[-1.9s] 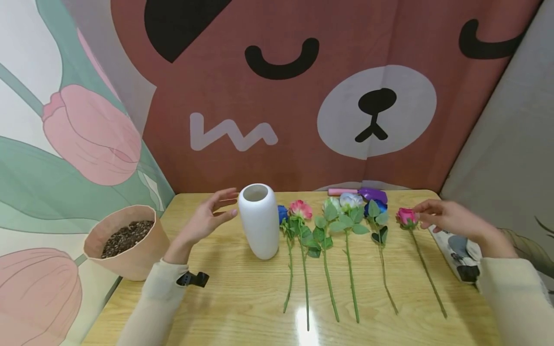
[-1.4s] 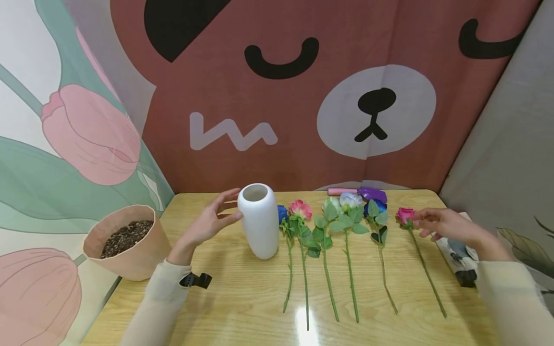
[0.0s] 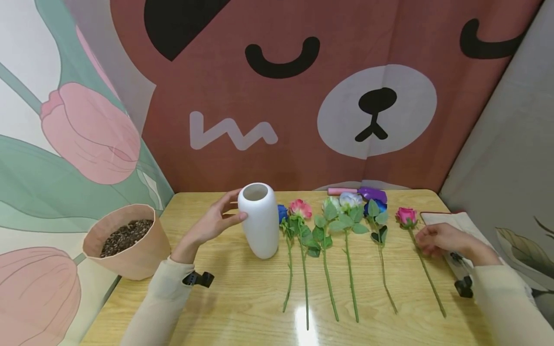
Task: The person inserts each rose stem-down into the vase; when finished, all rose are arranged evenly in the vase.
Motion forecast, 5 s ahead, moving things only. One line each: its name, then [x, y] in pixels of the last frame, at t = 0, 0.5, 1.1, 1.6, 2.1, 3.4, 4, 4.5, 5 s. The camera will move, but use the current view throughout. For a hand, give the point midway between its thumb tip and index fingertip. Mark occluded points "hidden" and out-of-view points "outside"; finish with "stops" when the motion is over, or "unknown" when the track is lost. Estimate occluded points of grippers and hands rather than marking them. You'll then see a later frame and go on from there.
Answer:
bright pink rose: [412, 234] [412, 234] [413, 232] [417, 223] [412, 210] [404, 176] [397, 171] [385, 163] [378, 158]
right hand: [420, 242] [421, 244] [419, 246] [420, 236] [416, 219] [400, 188] [387, 180] [376, 171] [368, 165]

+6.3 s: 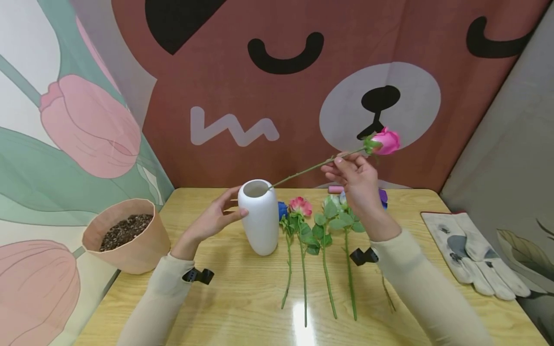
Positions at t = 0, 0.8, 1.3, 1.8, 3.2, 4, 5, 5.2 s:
bright pink rose: [356, 152] [324, 156] [304, 152] [288, 157] [252, 183] stops
right hand: [340, 158] [309, 165] [292, 165] [279, 171] [280, 184] [315, 192] [360, 217] [367, 221]

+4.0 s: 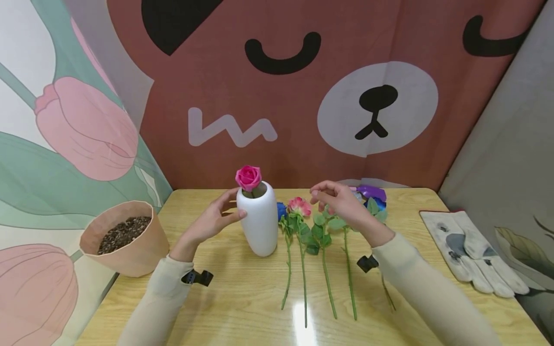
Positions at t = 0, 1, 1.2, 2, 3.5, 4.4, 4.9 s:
blue rose: [377, 211] [377, 211] [377, 211] [377, 211] [378, 232] [368, 198] [360, 183]
right hand: [314, 193] [359, 217] [366, 221] [381, 236] [383, 237] [371, 206] [363, 190]

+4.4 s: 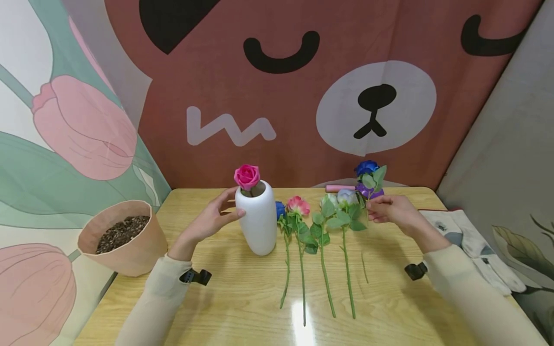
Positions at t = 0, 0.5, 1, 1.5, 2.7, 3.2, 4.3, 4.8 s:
blue rose: [365, 197] [357, 182] [355, 168] [353, 155] [341, 141] [326, 143] [284, 153] [273, 156]
right hand: [369, 205] [362, 189] [360, 170] [354, 158] [338, 146] [321, 150] [283, 161] [271, 169]

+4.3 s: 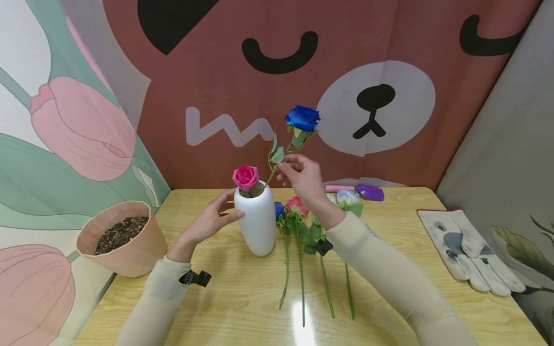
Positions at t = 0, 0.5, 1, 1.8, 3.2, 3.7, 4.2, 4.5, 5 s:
blue rose: [282, 154] [272, 157] [262, 160] stops
pale blue-white rose: [348, 208] [348, 208] [348, 208] [348, 208] [348, 208] [348, 208] [348, 208] [348, 208] [343, 234]
right hand: [282, 162] [270, 169] [261, 175] [277, 177] [337, 213] [347, 227] [349, 240] stops

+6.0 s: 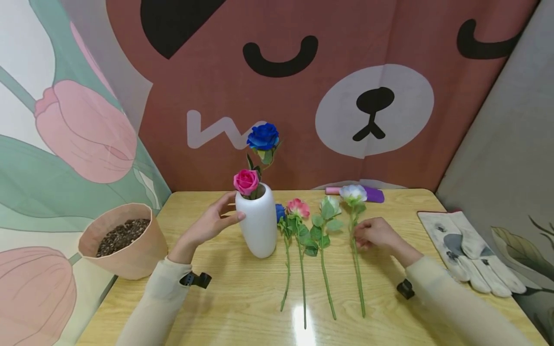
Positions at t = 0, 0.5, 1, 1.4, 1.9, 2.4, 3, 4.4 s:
pale blue-white rose: [352, 230] [357, 213] [357, 200] [359, 185] [359, 170] [350, 159] [341, 154] [295, 152]
right hand: [356, 233] [361, 213] [360, 199] [361, 185] [362, 172] [354, 160] [341, 157] [287, 163]

